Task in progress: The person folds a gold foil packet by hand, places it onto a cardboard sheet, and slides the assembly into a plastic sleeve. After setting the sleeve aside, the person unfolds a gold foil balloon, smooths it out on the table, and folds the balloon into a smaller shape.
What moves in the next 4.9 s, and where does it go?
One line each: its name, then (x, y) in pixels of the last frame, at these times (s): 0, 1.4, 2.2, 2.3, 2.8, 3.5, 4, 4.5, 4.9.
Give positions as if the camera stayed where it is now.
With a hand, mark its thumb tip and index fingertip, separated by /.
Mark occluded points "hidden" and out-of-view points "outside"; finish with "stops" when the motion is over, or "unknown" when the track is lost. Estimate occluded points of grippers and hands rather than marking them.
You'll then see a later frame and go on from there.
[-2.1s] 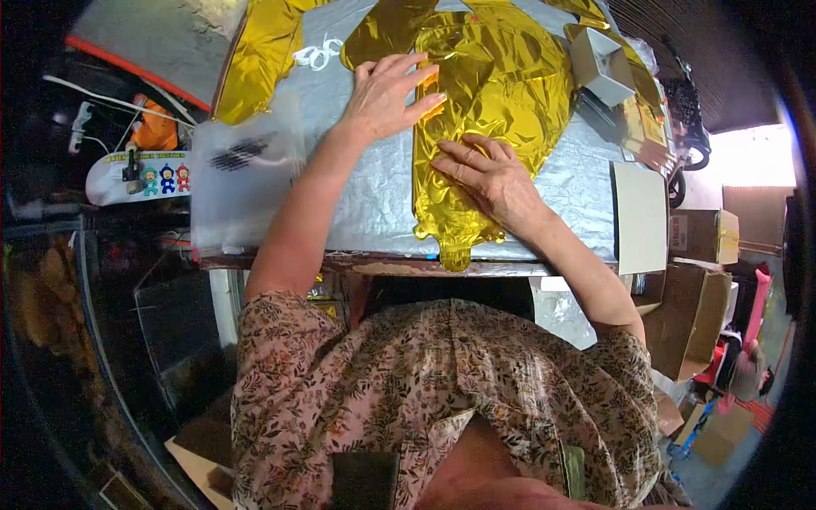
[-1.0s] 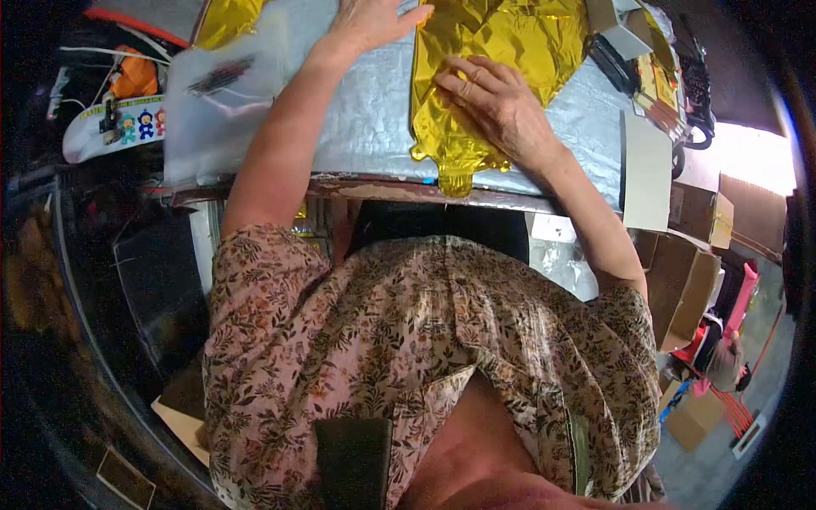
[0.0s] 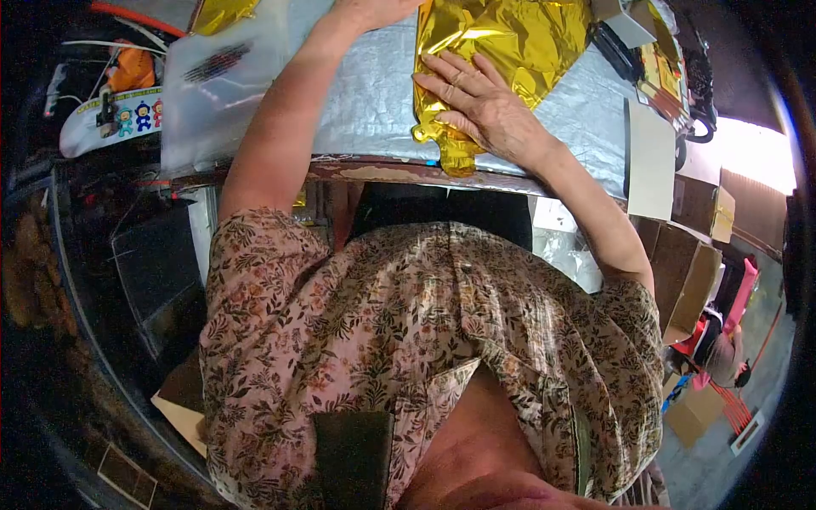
gold foil balloon: (482, 32) (488, 18) (513, 24) (504, 26) (497, 29) (494, 33) stops
left hand: outside (444, 3)/outside (488, 1)/outside stops

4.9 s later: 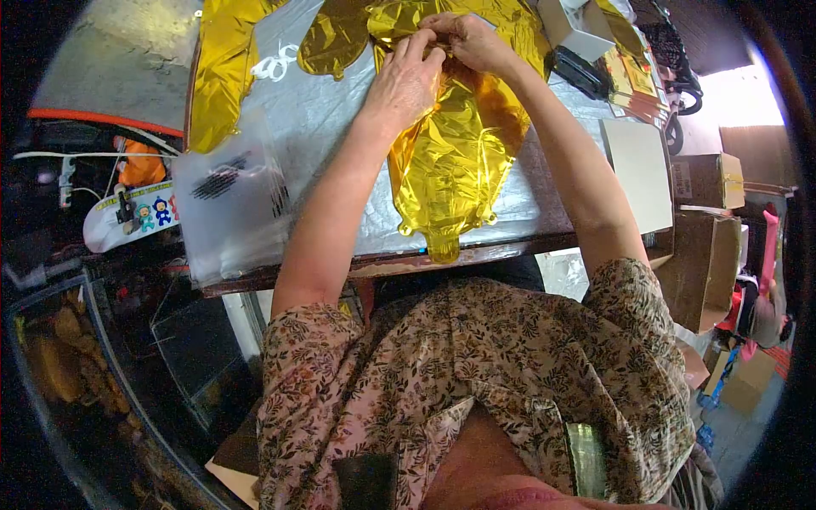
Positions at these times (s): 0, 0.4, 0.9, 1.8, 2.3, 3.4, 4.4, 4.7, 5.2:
right hand: (448, 41)/(422, 32) (440, 32)/(428, 28) (457, 29)/(460, 23) (443, 27)/(466, 22) (436, 4)/(470, 4) (486, 74)/(501, 57) (523, 84)/(543, 87) (529, 64)/(533, 68) (488, 72)/(497, 57)

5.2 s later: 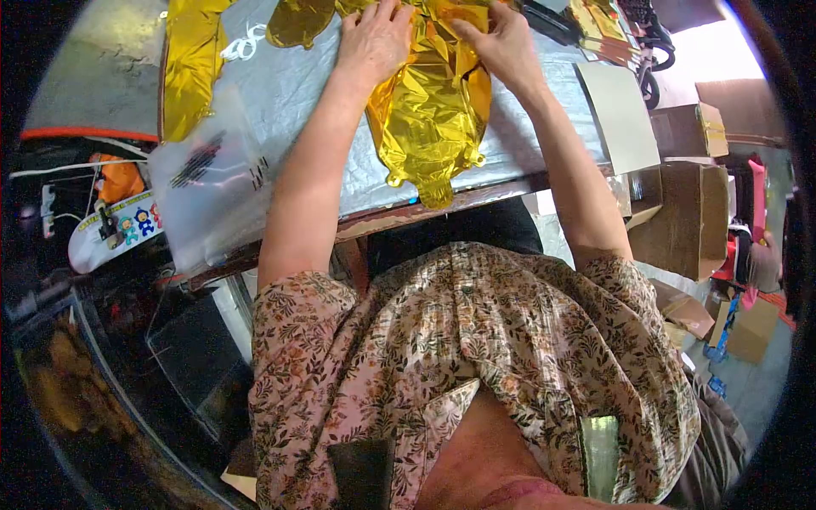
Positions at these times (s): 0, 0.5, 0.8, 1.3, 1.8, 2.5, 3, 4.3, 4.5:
gold foil balloon: (427, 56) (419, 62) (419, 56) (417, 58) (415, 61) (411, 63) (407, 61) (413, 62) (417, 63)
left hand: (408, 26)/(410, 5) (401, 41)/(401, 11) (405, 34)/(405, 12) (393, 43)/(393, 25) (409, 35)/(411, 12) (394, 35)/(399, 19) (380, 14)/outside (414, 29)/(408, 12) (412, 28)/(405, 13)
right hand: (457, 19)/(464, 6) (407, 57)/(412, 33) (438, 30)/(406, 5) (469, 19)/outside (459, 43)/(422, 17) (445, 44)/(417, 20) (444, 43)/(410, 25) (447, 41)/(422, 14) (459, 46)/(445, 12)

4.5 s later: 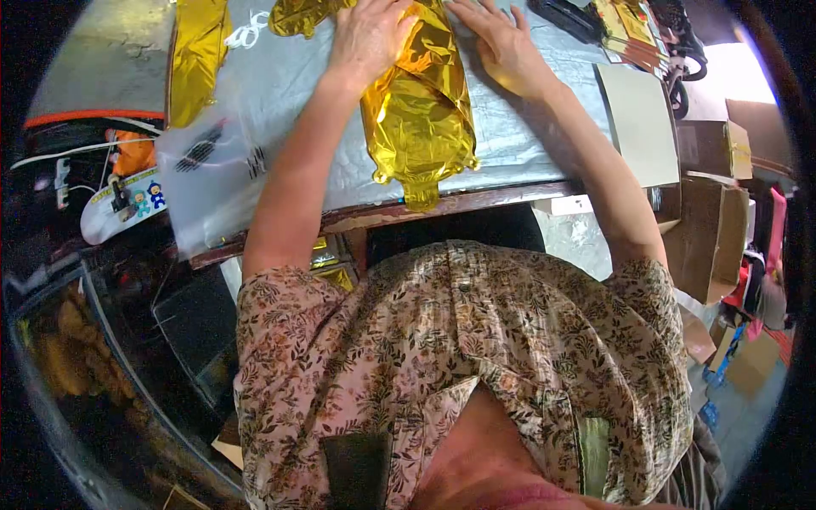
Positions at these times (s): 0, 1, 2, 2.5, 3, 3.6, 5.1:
left hand: (413, 18)/(408, 2) (411, 27)/(437, 4) (413, 24)/(445, 3) (425, 18)/outside (421, 26)/outside (416, 25)/outside (330, 2)/outside
right hand: (464, 38)/(450, 1) (474, 123)/(435, 92) (489, 143)/(445, 114) (523, 151)/(475, 131) (479, 75)/(457, 67) (431, 88)/(394, 79) (417, 18)/(406, 9)

